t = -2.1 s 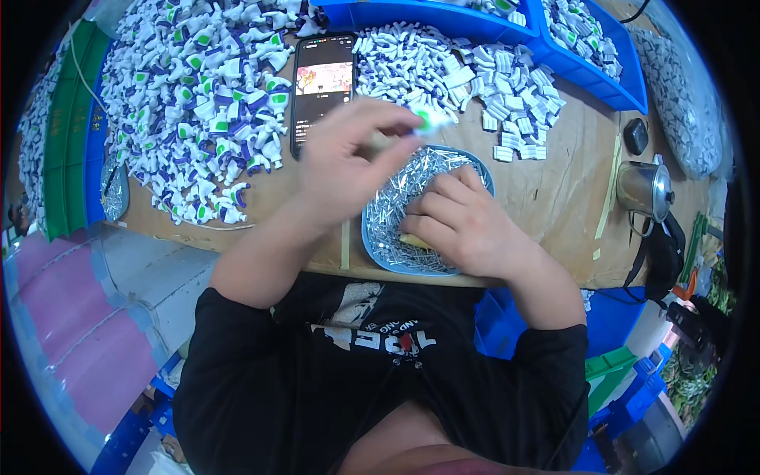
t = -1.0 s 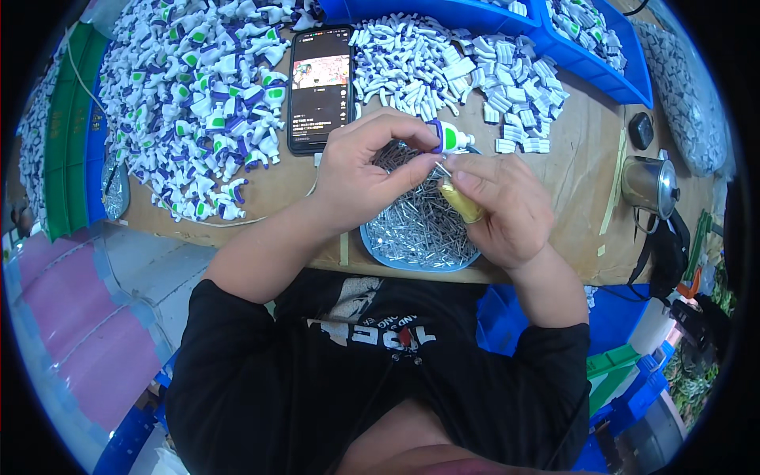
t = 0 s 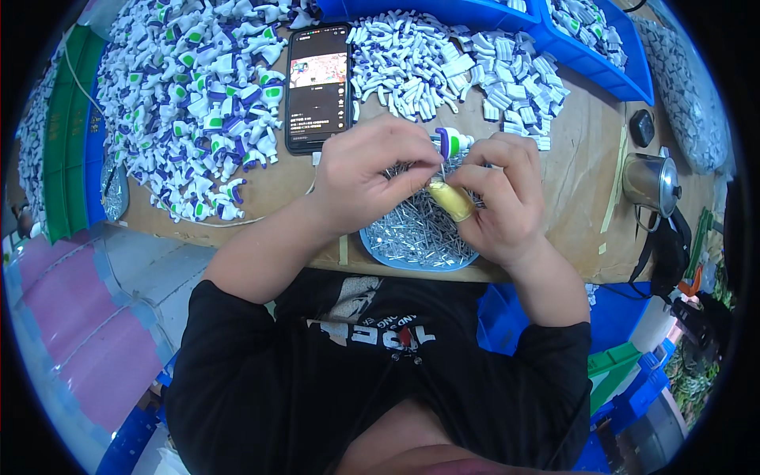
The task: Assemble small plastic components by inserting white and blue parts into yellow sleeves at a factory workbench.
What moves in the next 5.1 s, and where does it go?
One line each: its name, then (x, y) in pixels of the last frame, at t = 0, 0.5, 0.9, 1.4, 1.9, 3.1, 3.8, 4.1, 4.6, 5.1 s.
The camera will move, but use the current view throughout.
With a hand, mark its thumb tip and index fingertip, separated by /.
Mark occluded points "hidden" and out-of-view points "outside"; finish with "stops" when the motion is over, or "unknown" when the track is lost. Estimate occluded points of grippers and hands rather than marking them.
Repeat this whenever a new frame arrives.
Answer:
white, purple and green toy body: (451, 144) (449, 153) (483, 136) (507, 96) (509, 95) (453, 156) (450, 158) (451, 157) (466, 147) (451, 172)
thin white toy leg with purple tip: hidden hidden hidden hidden (448, 171) (442, 136) (444, 146) (448, 149) (481, 131) (463, 141)
left hand: (430, 167)/(433, 152) (430, 177)/(435, 164) (376, 112)/(377, 95) (387, 121)/(389, 112) (430, 172)/(441, 158) (425, 152)/(429, 131) (432, 166)/(434, 151) (431, 167)/(433, 151) (411, 138)/(421, 107) (415, 146)/(425, 111)
right hand: (449, 185)/(456, 174) (444, 182)/(458, 125) (471, 157)/(490, 107) (497, 127)/(511, 80) (496, 120)/(510, 78) (447, 185)/(445, 132) (449, 181)/(442, 133) (449, 179)/(442, 133) (477, 167)/(470, 122) (477, 157)/(451, 139)

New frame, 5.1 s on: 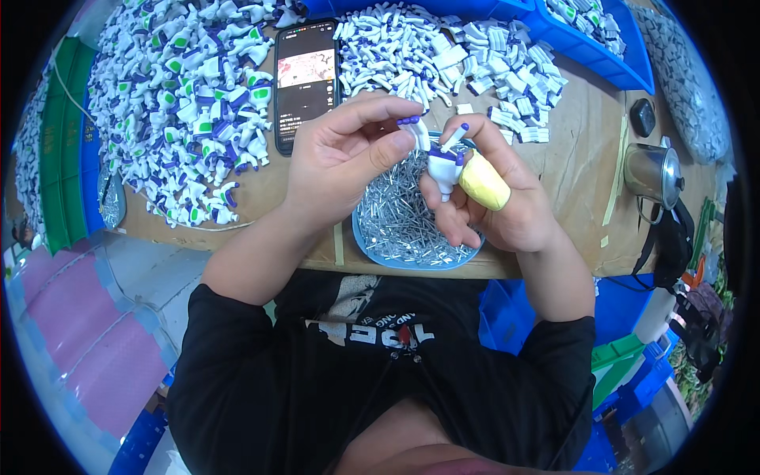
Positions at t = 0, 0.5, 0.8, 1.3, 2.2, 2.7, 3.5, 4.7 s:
white, purple and green toy body: (444, 170) (438, 179) (439, 181) (436, 183) (440, 160) (459, 152) (424, 175) (444, 199)
thin white toy leg with purple tip: (456, 137) (456, 153) (448, 158) (443, 179) hidden hidden hidden hidden
thin white toy leg with purple tip: (420, 133) (427, 144) (429, 157) (432, 170) hidden hidden hidden hidden
ribbed white and purple toy leg block: hidden hidden hidden hidden (426, 146) (429, 142) hidden (427, 198)
left hand: (405, 144)/(415, 107) (412, 153)/(426, 119) (412, 161)/(426, 137) (419, 172)/(432, 155) (430, 188)/(427, 104) (420, 163)/(428, 109) (422, 151)/(407, 153) (425, 188)/(427, 201)
right hand: (471, 153)/(443, 135) (463, 172)/(442, 145) (451, 183)/(433, 140) (441, 193)/(418, 146) (450, 173)/(432, 123) (443, 169)/(445, 125) (436, 186)/(434, 163) (402, 231)/(433, 180)

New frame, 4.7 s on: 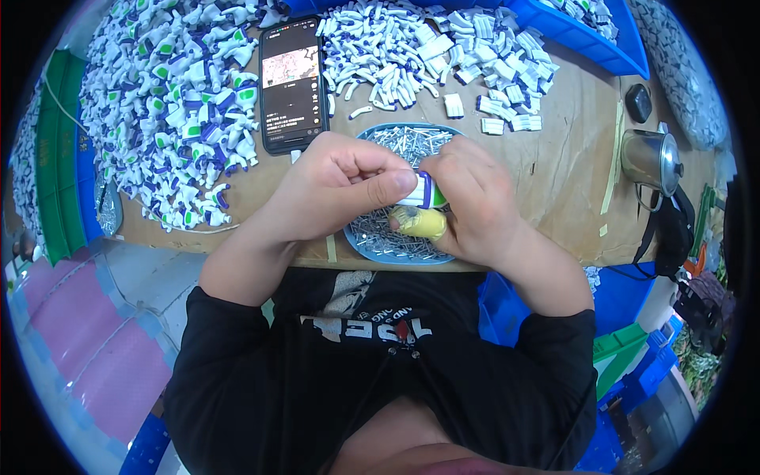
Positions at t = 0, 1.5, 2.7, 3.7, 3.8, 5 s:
white, purple and green toy body: hidden hidden (225, 64) (405, 154) (404, 151) (490, 38)
left hand: (411, 181)/(414, 194) (239, 102)/(238, 82) (225, 67)/(224, 58) (394, 165)/(389, 141) (393, 165)/(389, 140) (361, 108)/(357, 87)
right hand: (391, 225)/(420, 173) (421, 228)/(391, 212) (429, 199)/(411, 188) (426, 186)/(435, 169) (425, 187)/(436, 171) (475, 73)/(487, 58)

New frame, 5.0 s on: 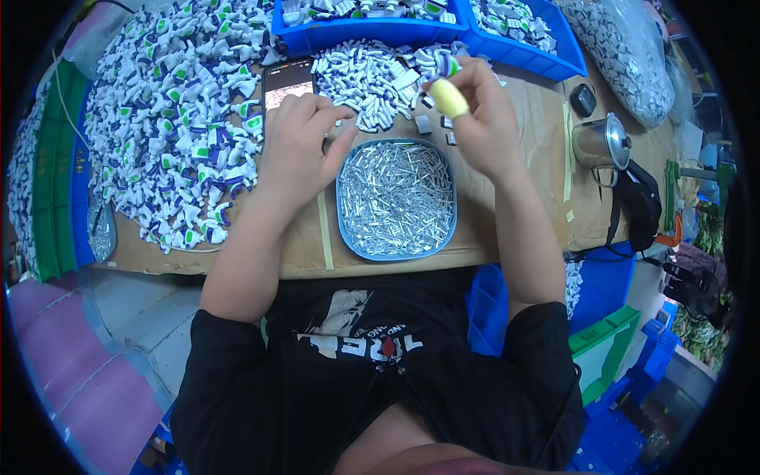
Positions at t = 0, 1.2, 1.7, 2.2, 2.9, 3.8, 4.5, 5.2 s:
white, purple and green toy body: (446, 67) (447, 98) (422, 126) (432, 121) (404, 143) (406, 144) (409, 142) (409, 159)
thin white toy leg with purple tip: hidden (404, 170) (400, 166) (407, 167) (385, 143) (399, 156) (404, 155) (409, 170)
ribbed white and purple toy leg block: hidden (438, 139) (408, 145) (394, 142) hidden (387, 146) (385, 143) (394, 170)
left hand: (351, 131)/(347, 114) (398, 178)/(397, 164) (397, 192)/(400, 174) (397, 178)/(395, 163) (383, 152)/(382, 140) (373, 151)/(379, 129) (375, 149)/(381, 127) (380, 174)/(396, 158)
right hand: (438, 95)/(446, 82) (455, 116)/(453, 107) (419, 162)/(422, 146) (427, 156)/(435, 128) (403, 167)/(391, 128) (411, 168)/(402, 127) (412, 166)/(403, 128) (422, 185)/(384, 142)

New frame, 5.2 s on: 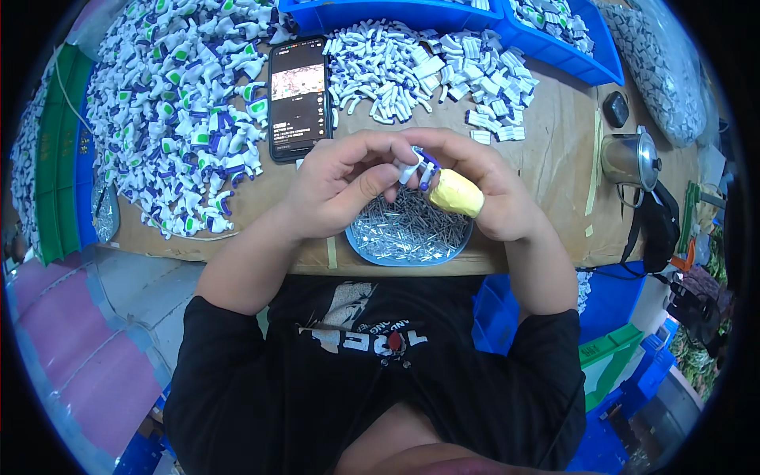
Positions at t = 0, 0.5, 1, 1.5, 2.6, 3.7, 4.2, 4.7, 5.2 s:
white, purple and green toy body: (426, 162) (428, 167) (425, 190) (431, 192) (441, 177) (432, 166) (433, 181) hidden hidden
thin white toy leg with purple tip: (426, 176) (412, 181) (408, 204) (412, 210) (418, 192) hidden hidden hidden hidden
ribbed white and purple toy leg block: (408, 172) (410, 168) (406, 190) (412, 196) (417, 178) (411, 165) (416, 177) hidden hidden
left hand: (392, 175)/(412, 158) (401, 167)/(412, 163) (398, 179)/(396, 204) (406, 183)/(403, 214) (394, 189)/(405, 188) (396, 163)/(406, 160) (402, 169)/(412, 181) (252, 95)/(256, 81) (247, 75)/(234, 69)
right hand: (439, 195)/(400, 140) (413, 203)/(407, 145) (415, 230)/(412, 172) (412, 243)/(408, 171) (406, 217)/(419, 154) (408, 187)/(415, 136) (417, 191)/(413, 159) (580, 109)/(568, 48) (411, 234)/(382, 219)

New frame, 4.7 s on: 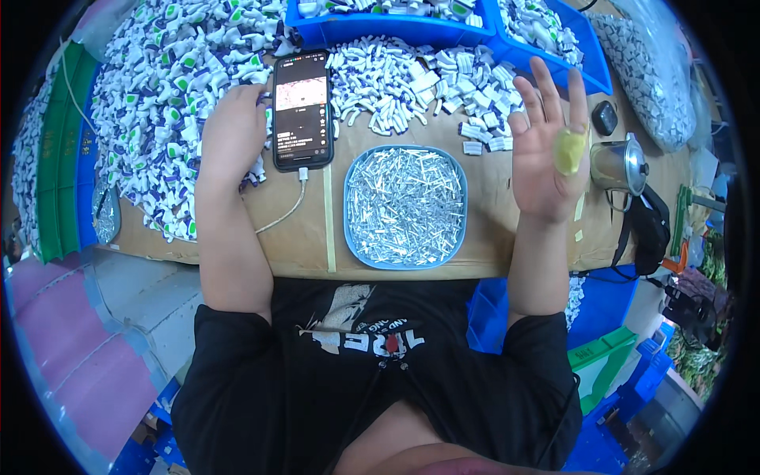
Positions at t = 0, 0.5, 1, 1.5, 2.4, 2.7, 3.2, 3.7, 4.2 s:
white, purple and green toy body: hidden (248, 83) (400, 137) (407, 142) (487, 104) (471, 112) (461, 119) (483, 120) (428, 146)
thin white toy leg with purple tip: hidden hidden hidden hidden hidden hidden hidden (422, 176) (405, 138)
left hand: (257, 103)/(261, 90) (255, 84)/(242, 77) (394, 157)/(390, 136) (399, 165)/(397, 143) (365, 131)/(365, 120) (374, 142)/(375, 131) (370, 135)/(372, 123) (406, 168)/(415, 155) (392, 152)/(396, 134)
right hand: (564, 119)/(555, 62) (408, 238)/(380, 224) (408, 232)/(386, 228) (423, 179)/(433, 164) (482, 126)/(485, 87) (473, 137)/(468, 93) (468, 141)/(459, 103) (472, 148)/(481, 91) (431, 172)/(421, 130)

